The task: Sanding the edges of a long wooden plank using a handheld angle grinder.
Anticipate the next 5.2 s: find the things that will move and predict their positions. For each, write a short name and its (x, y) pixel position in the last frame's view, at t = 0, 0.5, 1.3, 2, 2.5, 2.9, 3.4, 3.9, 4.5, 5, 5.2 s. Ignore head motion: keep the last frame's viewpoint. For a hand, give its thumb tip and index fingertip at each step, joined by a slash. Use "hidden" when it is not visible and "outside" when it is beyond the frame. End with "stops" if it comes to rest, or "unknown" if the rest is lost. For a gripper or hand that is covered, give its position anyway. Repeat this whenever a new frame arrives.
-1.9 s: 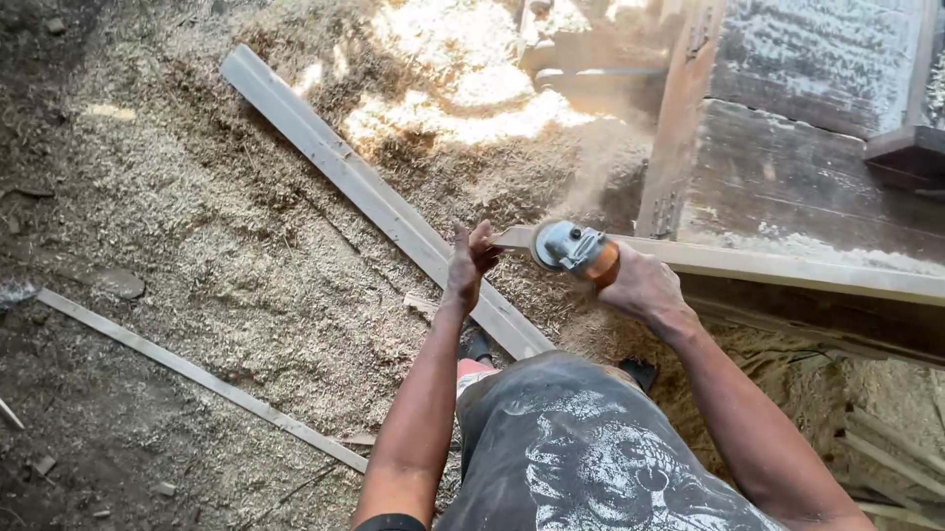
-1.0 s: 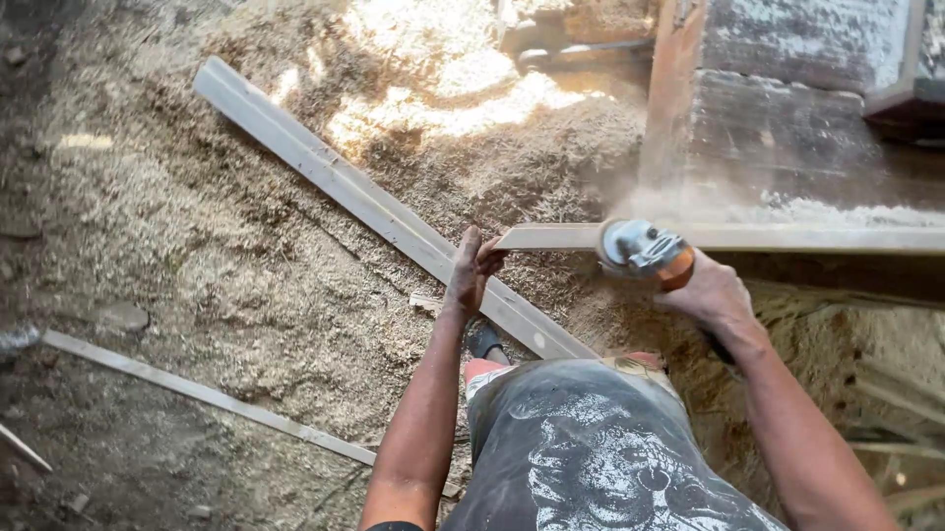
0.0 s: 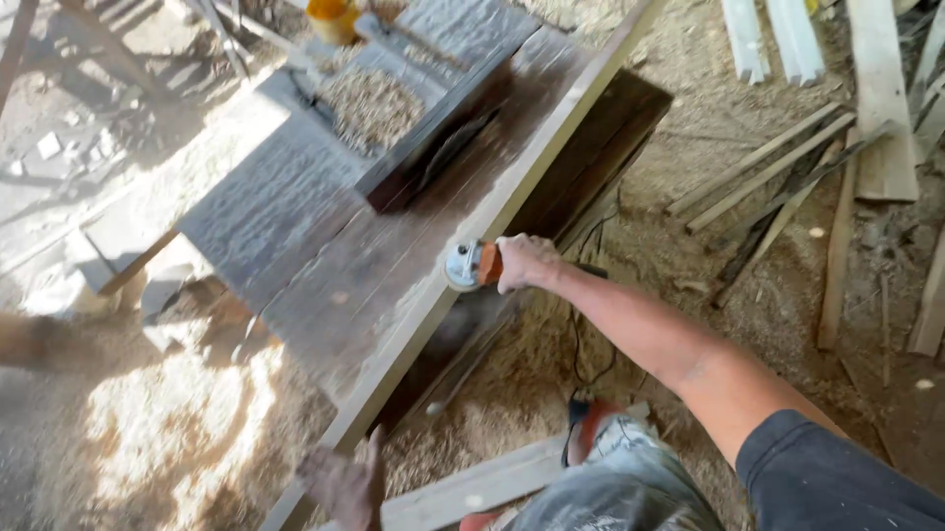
orange and black corded angle grinder: (487, 264) (573, 194) (667, 46) outside outside (703, 10) (633, 82) (714, 1) outside outside outside
long wooden plank with stepped edge: (487, 229) (487, 229) (593, 116) (580, 126) (578, 130) (569, 140) (551, 175) (603, 112) (678, 24) (670, 50) (672, 50)
left hand: (373, 435)/(308, 446) (434, 357)/(392, 366) (549, 150)/(524, 178) (539, 156)/(499, 182) (545, 138)/(503, 181) (552, 137)/(514, 172) (514, 196)/(501, 200) (592, 104)/(559, 123) (696, 10)/(686, 25) (680, 37)/(666, 51) (680, 36)/(668, 53)
right hand: (509, 293)/(511, 255) (593, 216)/(588, 189) (691, 61)/(678, 46) outside outside (714, 26)/(710, 19) (669, 78)/(642, 76) (737, 6)/(718, 0) outside outside outside

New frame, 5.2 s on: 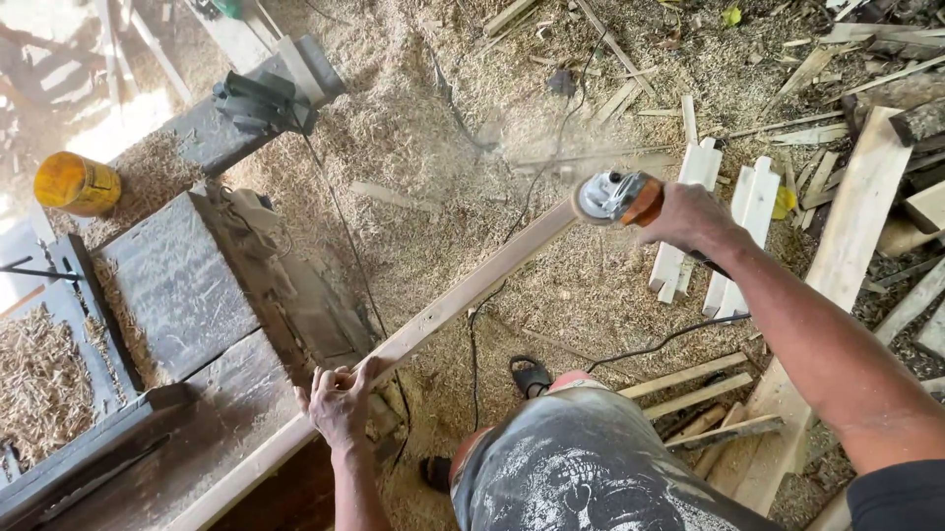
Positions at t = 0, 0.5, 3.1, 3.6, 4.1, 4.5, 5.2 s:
orange and black corded angle grinder: (638, 201) (739, 245) hidden hidden hidden (601, 351) (529, 335)
long wooden plank with stepped edge: (310, 425) (309, 431) (237, 520) (241, 460) (275, 401) stops
left hand: (371, 361)/(351, 380) (399, 363)/(383, 360) (429, 381)/(405, 351) (397, 349)/(392, 304) (378, 374)/(350, 361) (384, 511)/(376, 507) outside
right hand: (639, 241)/(653, 203) (729, 237)/(731, 232) unknown

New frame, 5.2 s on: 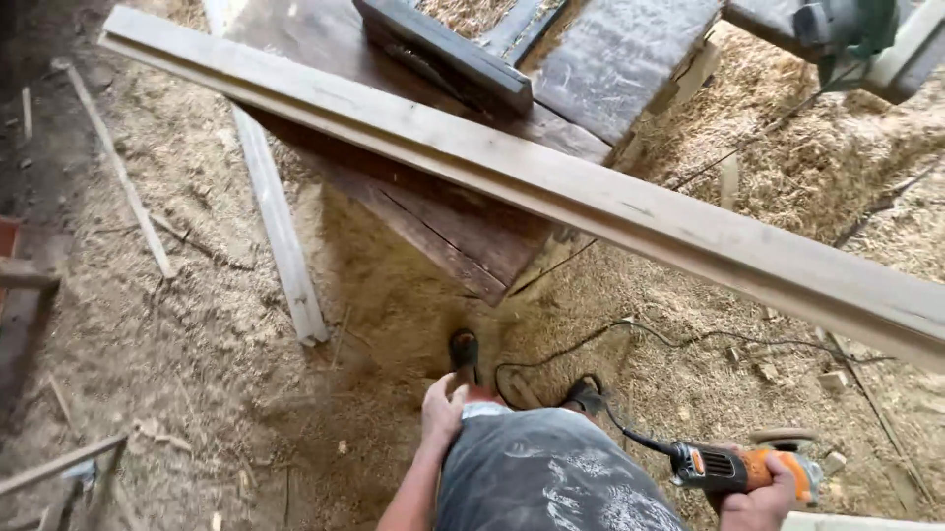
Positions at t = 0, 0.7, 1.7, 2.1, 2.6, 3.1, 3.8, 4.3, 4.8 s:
orange and black corded angle grinder: (743, 471) (672, 378) outside outside (938, 416) (887, 391) outside outside (929, 420)
left hand: (467, 383)/(455, 370) (552, 361)/(602, 342) (809, 405)/(788, 387) (805, 366)/(790, 362) (787, 351)/(774, 349) (734, 331)/(725, 332) (773, 368)/(757, 371) (818, 378)/(803, 374) (776, 349)/(759, 350)
right hand: (770, 455)/(753, 447) (700, 363)/(695, 357) outside outside outside (941, 391)/(909, 379) outside outside outside

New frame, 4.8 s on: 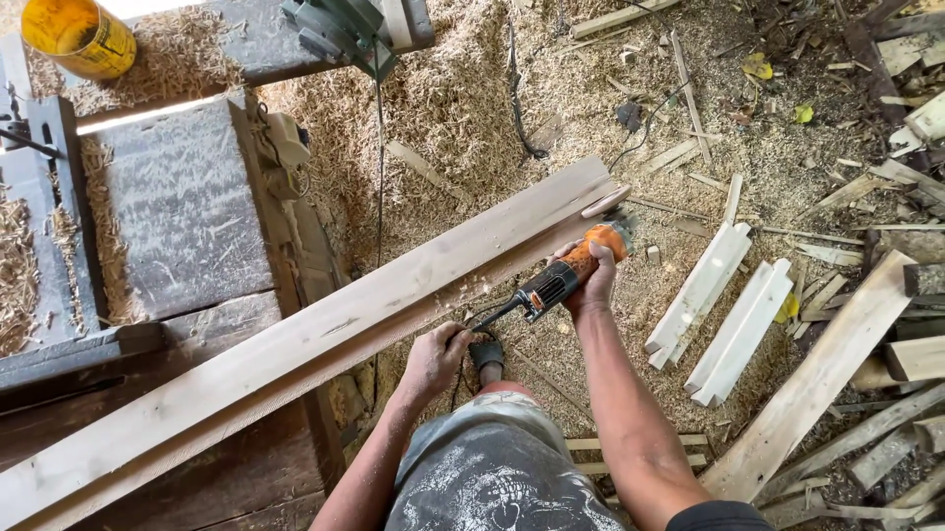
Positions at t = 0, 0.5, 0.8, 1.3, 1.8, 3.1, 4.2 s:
orange and black corded angle grinder: (576, 265) (546, 283) (537, 292) (560, 273) (538, 279) (512, 306) (483, 324)
left hand: (467, 332)/(466, 334) (437, 353)/(438, 352) (426, 362)/(429, 362) (452, 340)/(453, 341) (429, 350)/(429, 350) (410, 379)/(411, 380) (382, 398)/(385, 401)
right hand: (591, 242)/(578, 238) (562, 258)/(551, 254) (551, 268)/(539, 262) (574, 252)/(564, 245) (554, 259)/(544, 252) (527, 281)/(518, 276) (500, 301)/(490, 294)

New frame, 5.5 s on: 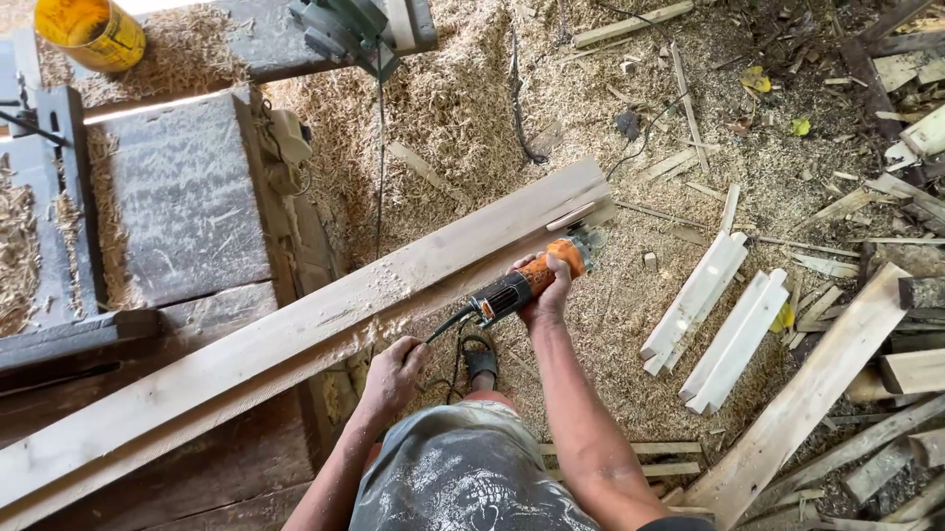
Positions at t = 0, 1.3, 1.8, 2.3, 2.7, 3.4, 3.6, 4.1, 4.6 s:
orange and black corded angle grinder: (529, 280) (438, 320) (330, 345) (286, 368) (230, 391) (103, 487) (74, 510) outside outside
left hand: (422, 349)/(422, 350) (314, 487)/(323, 490) outside outside outside outside outside outside outside
right hand: (548, 256)/(538, 253) (453, 295)/(446, 289) (330, 331)/(336, 312) (281, 352)/(293, 334) (221, 381)/(233, 361) (87, 484)/(122, 453) (56, 507)/(91, 478) outside/(57, 529) outside

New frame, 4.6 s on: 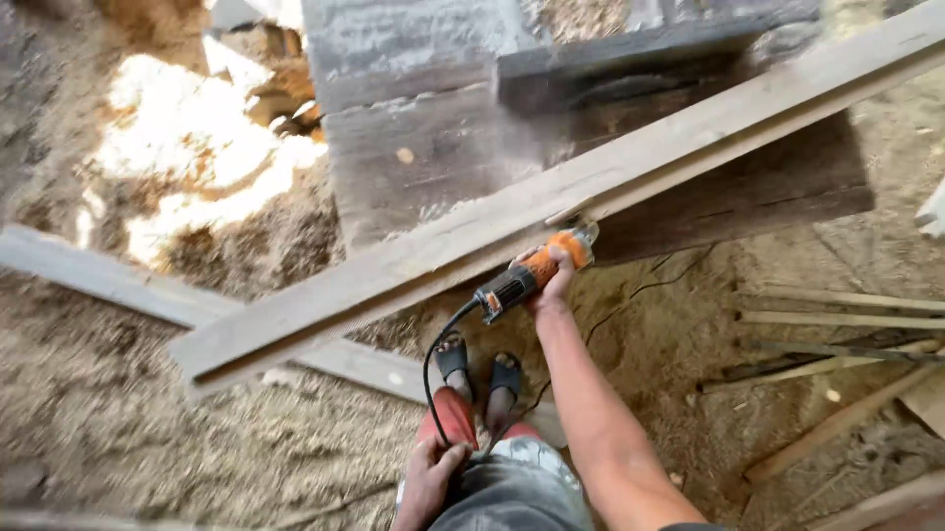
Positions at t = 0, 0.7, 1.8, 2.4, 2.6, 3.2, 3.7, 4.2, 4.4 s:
orange and black corded angle grinder: (536, 271) (407, 334) outside (205, 513) (330, 448) (342, 471) (378, 454) (514, 389) (544, 352)
left hand: (461, 449)/(463, 449) (331, 514)/(337, 530) outside outside outside outside outside outside outside
right hand: (552, 250)/(541, 248) (422, 318)/(411, 314) outside/(198, 519) (198, 523)/(202, 521) (324, 495)/(337, 448) (352, 505)/(364, 460) (386, 488)/(398, 448) (503, 421)/(524, 382) (530, 380)/(555, 346)

